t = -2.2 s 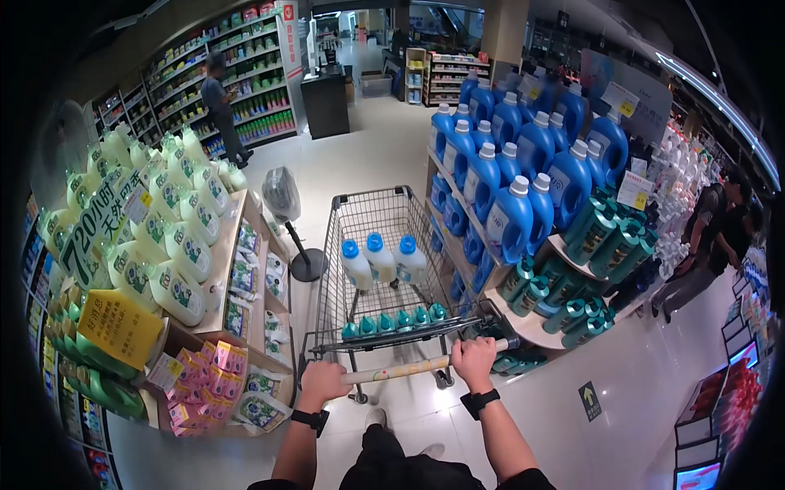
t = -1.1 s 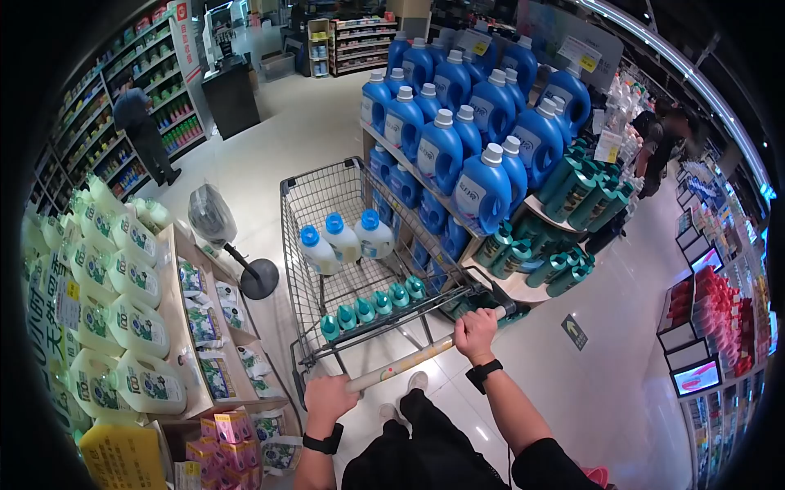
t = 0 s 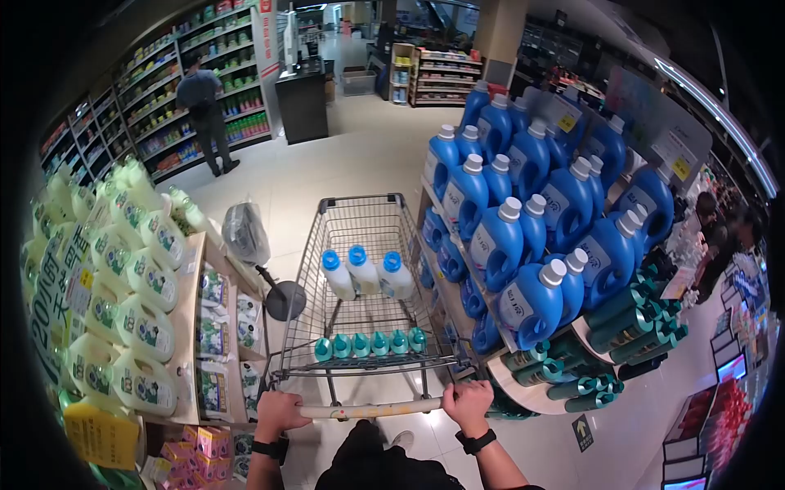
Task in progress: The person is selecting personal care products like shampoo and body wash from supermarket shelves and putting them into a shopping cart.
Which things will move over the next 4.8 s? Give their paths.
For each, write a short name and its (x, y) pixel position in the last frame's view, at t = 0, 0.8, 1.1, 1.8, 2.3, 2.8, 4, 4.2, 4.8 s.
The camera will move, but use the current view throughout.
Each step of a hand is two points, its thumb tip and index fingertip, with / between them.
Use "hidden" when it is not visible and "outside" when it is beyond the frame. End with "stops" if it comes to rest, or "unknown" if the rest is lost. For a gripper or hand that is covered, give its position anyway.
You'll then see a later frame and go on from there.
metal shopping cart: (364, 300) (379, 198) (359, 181) (339, 148) (353, 130) (383, 121) (404, 98) (407, 96) (424, 91)
left hand: (307, 418)/(298, 407) (321, 271)/(313, 264) (309, 245)/(304, 238) (304, 204)/(298, 201) (309, 177)/(305, 175) (347, 154)/(344, 153) (368, 117)/(367, 117) (368, 114)/(367, 114) (387, 104)/(386, 103)
right hand: (451, 383)/(455, 393) (427, 241)/(431, 252) (409, 216)/(413, 226) (385, 178)/(389, 185) (382, 153)/(385, 159) (410, 140)/(413, 145) (414, 115)/(416, 119) (414, 111)/(416, 116) (424, 103)/(423, 108)

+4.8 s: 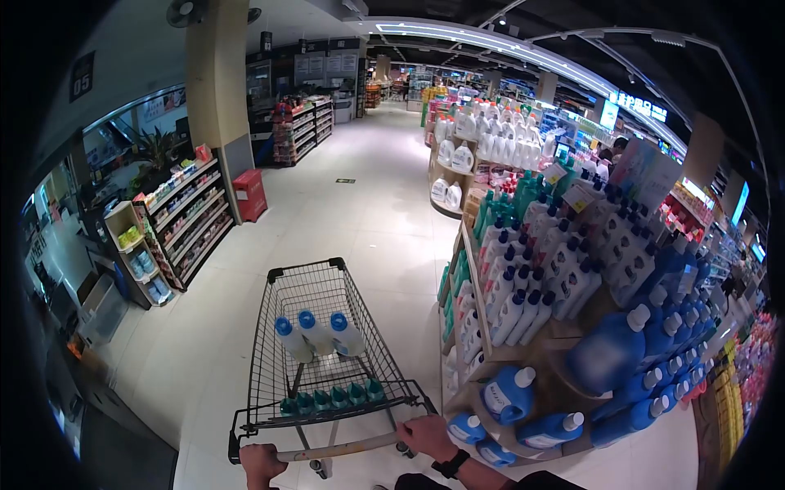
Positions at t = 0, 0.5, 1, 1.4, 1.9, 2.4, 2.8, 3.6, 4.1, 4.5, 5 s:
metal shopping cart: (319, 361) (324, 314) (326, 290) (340, 252) (361, 240) (366, 224) (363, 207) (382, 199) (403, 190) (413, 183) (421, 177)
left hand: (280, 459)/(273, 456) (270, 399)/(264, 396) (284, 361)/(279, 356) (292, 320)/(286, 317) (312, 283)/(299, 277) (314, 264)/(302, 257) (311, 251)/(301, 252) (325, 223)/(318, 226) (344, 204)/(339, 207) (362, 191)/(357, 195) (378, 182)/(373, 185)
right hand: (399, 425)/(410, 434) (386, 383)/(393, 394) (392, 349)/(400, 358) (388, 296)/(392, 294) (362, 171)/(371, 149) (386, 212)/(387, 210) (384, 248)/(388, 254) (381, 231)/(386, 244) (385, 214)/(397, 226) (395, 202)/(406, 213) (406, 193)/(415, 203)

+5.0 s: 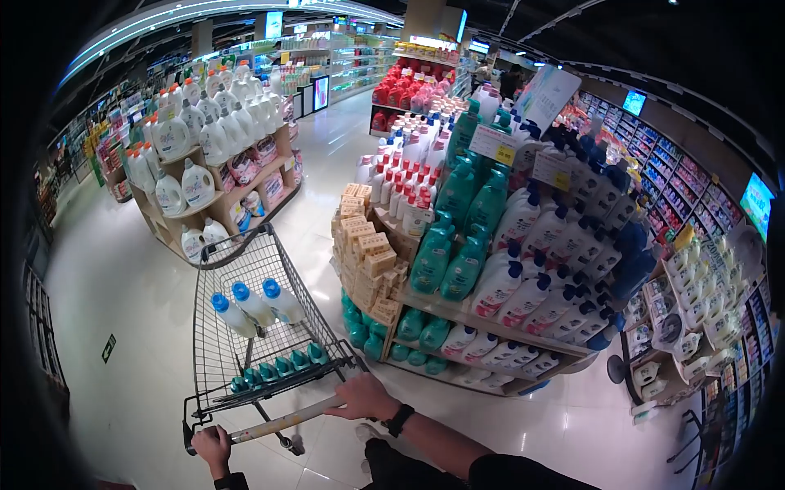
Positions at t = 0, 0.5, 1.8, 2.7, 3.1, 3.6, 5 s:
metal shopping cart: (260, 337) (260, 297) (248, 243) (261, 215) (267, 204) (275, 197) (311, 162)
left hand: (220, 423)/(221, 434) (201, 386)/(201, 396) (173, 287)/(168, 293) (202, 240)/(200, 240) (214, 242)/(209, 245) (219, 228)/(215, 229) (262, 171)/(258, 171)
right hand: (329, 411)/(354, 399) (302, 382)/(325, 376) (238, 318)/(245, 317) (230, 268)/(238, 270) (241, 253)/(247, 256) (246, 251)/(253, 246) (273, 186)/(281, 188)

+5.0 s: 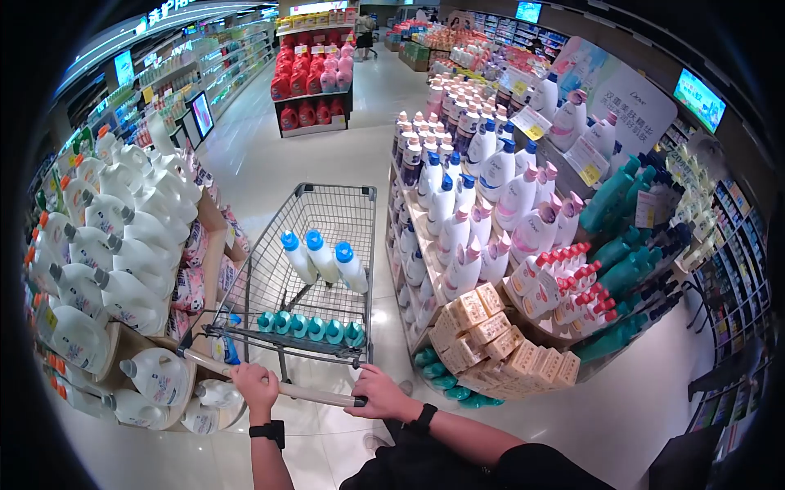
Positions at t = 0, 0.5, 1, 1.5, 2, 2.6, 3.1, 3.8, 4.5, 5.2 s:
metal shopping cart: (309, 282) (314, 260) (316, 248) (312, 245) (311, 253) (311, 253) (311, 253) (311, 253) (311, 253) (300, 276)
white and pink Dove pump bottle with round tag: (462, 272) (462, 272) (465, 258) (461, 270) (455, 228) (391, 246) (394, 264) (342, 232) (353, 255) (342, 256)
left hand: (269, 374)/(266, 379) (273, 341)/(268, 347) (270, 323)/(263, 328) (275, 318)/(265, 324) (304, 279)/(299, 273) (356, 260)/(372, 246) (332, 275)/(379, 280) (298, 266)/(367, 259) (356, 313)/(324, 248) (280, 332)/(275, 331)
right hand: (347, 410)/(356, 399) (378, 337)/(380, 328) (475, 248)/(487, 247) (465, 249)/(482, 251) (466, 206)/(486, 208) (412, 166)/(407, 175) (421, 181)/(398, 190) (336, 159)/(336, 181) (347, 206)/(356, 204) (343, 237)/(359, 232)

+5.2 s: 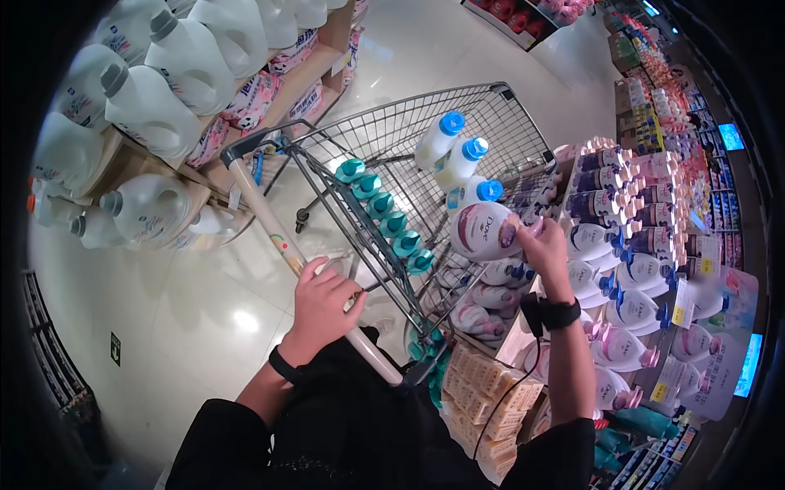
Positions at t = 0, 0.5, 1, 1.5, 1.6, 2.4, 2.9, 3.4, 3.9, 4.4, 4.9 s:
metal shopping cart: (417, 196) (408, 193) (413, 172) (466, 158) (477, 159) (522, 178) (620, 213) stops
white and pink Dove pump bottle with round tag: (488, 232) (451, 235) (438, 233) (469, 215) stops
white and pink Dove pump bottle: (577, 296) (577, 296) (577, 296) (577, 296) (577, 296) (579, 301) (627, 332) (613, 347) (622, 320) (634, 285) (545, 339)
left hand: (361, 296)/(355, 291) (358, 302)/(349, 306) (361, 307)/(344, 310) (374, 289)/(354, 289) (381, 287)/(362, 287) (416, 275)/(395, 270) (540, 318)/(554, 284) (615, 378)/(607, 341) (619, 302)/(602, 333) (612, 284)/(623, 342) (513, 362)/(536, 305)
right hand: (517, 229)/(532, 235) (466, 222)/(469, 234) (444, 226)/(446, 240) (497, 203)/(491, 215) (534, 227)/(524, 237) (598, 294)/(608, 301) (642, 333)/(644, 340) (667, 300)/(652, 306) (690, 303)/(677, 292) (704, 266)/(686, 254) (621, 322)/(606, 322)

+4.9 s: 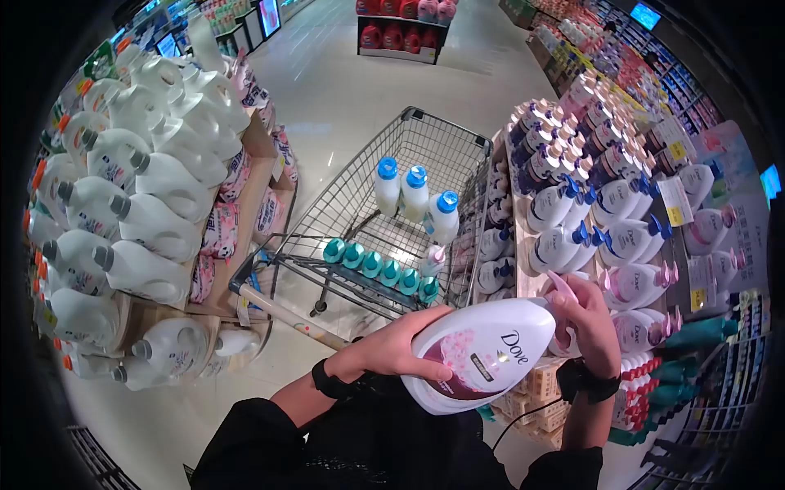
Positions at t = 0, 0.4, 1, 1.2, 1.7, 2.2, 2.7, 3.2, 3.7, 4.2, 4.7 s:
metal shopping cart: (395, 227) (395, 227) (332, 229) (336, 219) (391, 175) (433, 189) (448, 194) (456, 199) (446, 194) (430, 172) (450, 147)
white and pink Dove pump bottle: (481, 350) (432, 287) (422, 245) (421, 256) (426, 248) (432, 221) stops
left hand: (447, 381)/(465, 324) (348, 302)/(345, 287) (315, 313)/(305, 323) (313, 316)/(304, 325) (315, 301)/(306, 307) (325, 283)/(323, 285) (338, 273)/(329, 279) (423, 323)/(401, 327) (421, 325)/(402, 328) (428, 302)/(406, 306) (441, 266)/(420, 272)
right hand: (551, 305)/(546, 308) (468, 251)/(486, 257) (435, 236)/(440, 246) (430, 247)/(437, 256) (420, 247)/(427, 256) (492, 236)/(487, 249) (577, 326)/(575, 332) (603, 277)/(606, 278) (573, 220)/(586, 221) (571, 223)/(583, 230) (574, 222)/(584, 228)

